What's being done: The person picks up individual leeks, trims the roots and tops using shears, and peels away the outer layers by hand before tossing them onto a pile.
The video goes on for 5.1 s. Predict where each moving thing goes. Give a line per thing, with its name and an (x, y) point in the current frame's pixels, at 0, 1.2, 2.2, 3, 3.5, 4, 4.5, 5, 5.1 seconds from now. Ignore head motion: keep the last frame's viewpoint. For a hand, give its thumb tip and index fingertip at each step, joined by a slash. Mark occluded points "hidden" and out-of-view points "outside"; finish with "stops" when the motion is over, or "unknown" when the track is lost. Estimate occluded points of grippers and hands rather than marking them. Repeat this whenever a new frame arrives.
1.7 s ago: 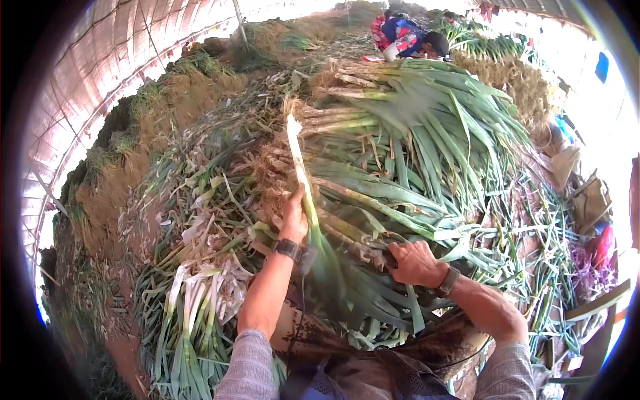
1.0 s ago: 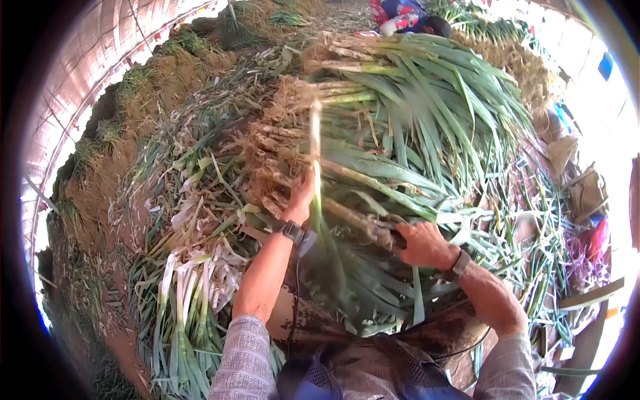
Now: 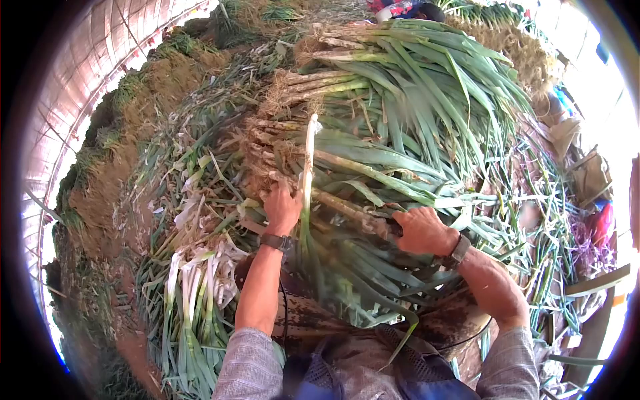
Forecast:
dark-handled shears: (385, 226) (399, 230) (381, 212) (382, 208) (376, 207) (384, 218) (393, 228) (407, 263) (405, 267)
slender leek with white stalk: (305, 215) (315, 207) (316, 199) (335, 232) (333, 242) (323, 239) (105, 215) hidden hidden
left hand: (297, 185)/(288, 185) (314, 183)/(315, 180) (304, 166)/(308, 160) (332, 199)/(336, 202) (309, 207)/(333, 227) (293, 195)/(319, 213) (76, 151)/(92, 158) (285, 242)/(287, 243) (311, 252)/(311, 253)
right hand: (397, 234)/(401, 221) (407, 236)/(416, 228) (389, 220)/(399, 209) (394, 219)/(402, 207) (386, 217)/(396, 207) (393, 223)/(397, 212) (407, 235)/(411, 227) (423, 264)/(427, 256) (419, 270)/(423, 260)

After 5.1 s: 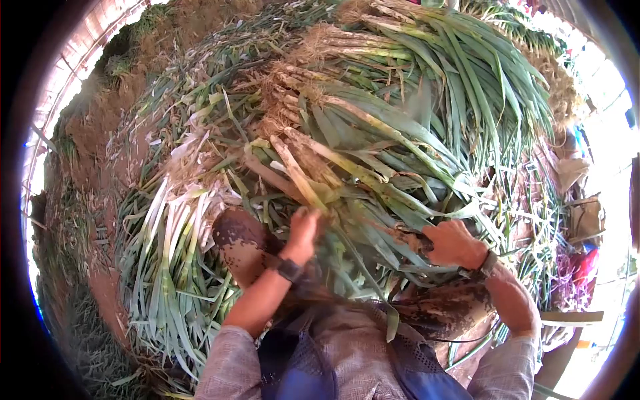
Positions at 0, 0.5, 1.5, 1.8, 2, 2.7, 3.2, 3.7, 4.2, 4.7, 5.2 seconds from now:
dark-handled shears: (414, 240) (400, 229) (404, 232) (388, 222) (393, 225) (412, 231) (379, 224) (374, 236) (400, 213) (411, 239) (403, 239)
thick leek with bushy roots: (315, 200) (304, 204) (333, 192) (330, 191) (327, 195) (295, 181) (294, 166) (270, 158) (175, 70) hidden hidden
leek with loose white skin: hidden hidden hidden hidden hidden hidden hidden (328, 181) (328, 181) (340, 195) (330, 204)
left hand: (318, 205)/(317, 207) (312, 188)/(307, 190) (316, 186)/(319, 185) (322, 199)/(326, 199) (328, 202)/(331, 201) (305, 145)/(305, 148) (298, 137)/(293, 141) (262, 116)/(262, 118) (189, 10)/(182, 19) (331, 177)/(329, 175) (319, 177)/(319, 175)
right hand: (428, 245)/(433, 237) (408, 236)/(413, 225) (418, 238)/(422, 230) (399, 231)/(406, 223) (405, 231)/(410, 225) (418, 237)/(422, 227) (389, 233)/(396, 223) (385, 239)/(390, 232) (399, 223)/(405, 218) (420, 245)/(427, 237) (410, 244)/(417, 235)

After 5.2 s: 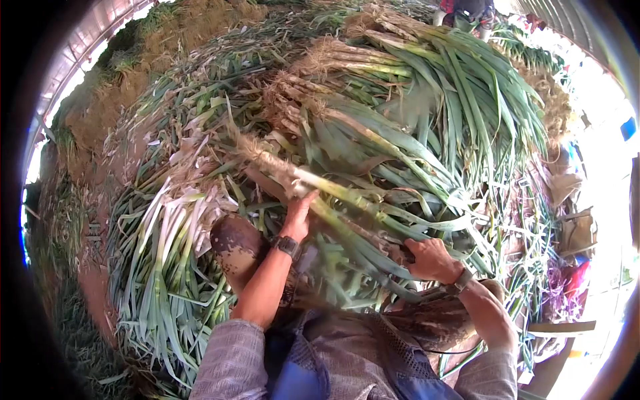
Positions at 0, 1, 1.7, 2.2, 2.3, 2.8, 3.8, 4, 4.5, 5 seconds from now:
dark-handled shears: (398, 251) (393, 252) (352, 196) (349, 187) (362, 208) (388, 238) (370, 206) (365, 201) (366, 207) (354, 197)
leek with loose white skin: (328, 215) (318, 207) (324, 199) (313, 198) (313, 201) (335, 217) (356, 225) (356, 224) (346, 223) (335, 218)
left hand: (318, 188)/(317, 186) (298, 174)/(297, 172) (307, 176)/(311, 176) (298, 180)/(305, 179) (295, 180)/(304, 178) (303, 173)/(291, 161) (330, 185)/(328, 179) (335, 191)/(333, 186) (328, 188)/(325, 189) (315, 181)/(321, 181)
right hand: (405, 256)/(411, 247) (402, 255)/(404, 241) (354, 203)/(362, 197) (351, 196)/(362, 190) (363, 212)/(373, 207) (399, 243)/(405, 235) (379, 216)/(384, 204) (372, 210)/(377, 200) (374, 214)/(379, 202) (364, 204)/(369, 193)

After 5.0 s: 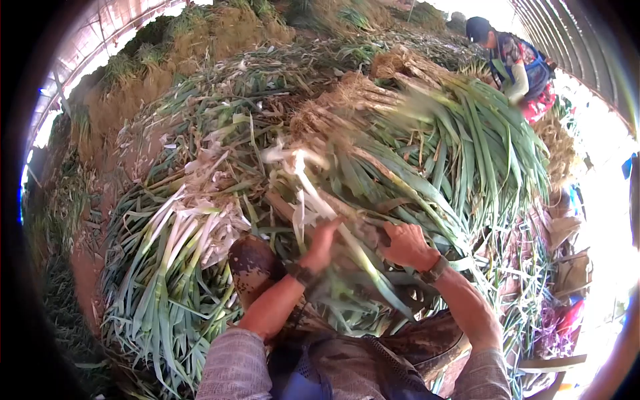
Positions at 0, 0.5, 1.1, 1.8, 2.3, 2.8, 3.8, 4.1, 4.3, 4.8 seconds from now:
dark-handled shears: (374, 234) (371, 235) (412, 253) (439, 267) (434, 270) (415, 253) (394, 240) (399, 245) (412, 252) (428, 277)
leek with loose white skin: (358, 252) (329, 249) (135, 168) hidden hidden hidden hidden hidden hidden hidden
long leek with broad leaves: (377, 226) (377, 226) (377, 226) (378, 228) (376, 233) (378, 240) (394, 255) (395, 256) (398, 259) (356, 242)
left hand: (338, 215)/(343, 215) (287, 200)/(313, 214) (128, 84)/(131, 100) (343, 205)/(344, 207) (357, 217)/(361, 220) (348, 220)/(357, 219) (382, 246)/(391, 249) (381, 245)/(388, 247) (368, 231)/(369, 232) (309, 170)/(325, 177)
right hand: (383, 241)/(387, 231) (376, 236)/(383, 229) (422, 259)/(426, 254) (442, 277)/(449, 270) (444, 272)/(448, 271) (424, 257)/(427, 253) (403, 244)/(406, 240) (409, 249)/(411, 244) (422, 258)/(424, 252) (441, 282)/(439, 275)

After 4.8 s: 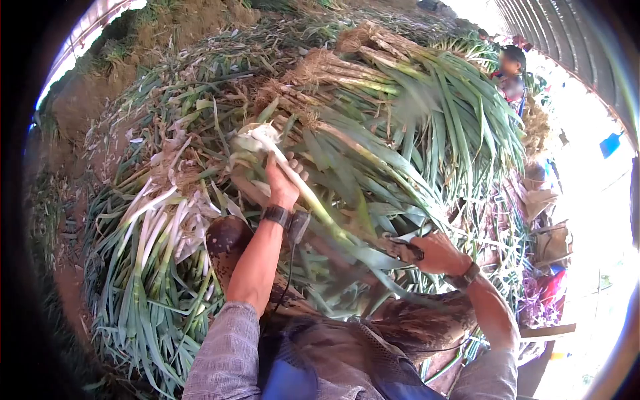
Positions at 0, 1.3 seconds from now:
dark-handled shears: (404, 250) (378, 218)
long leek with broad leaves: (325, 218) (229, 173)
left hand: (272, 148)/(289, 154) (147, 82)/(177, 90)
right hand: (418, 255)/(416, 248) (391, 228)/(393, 222)

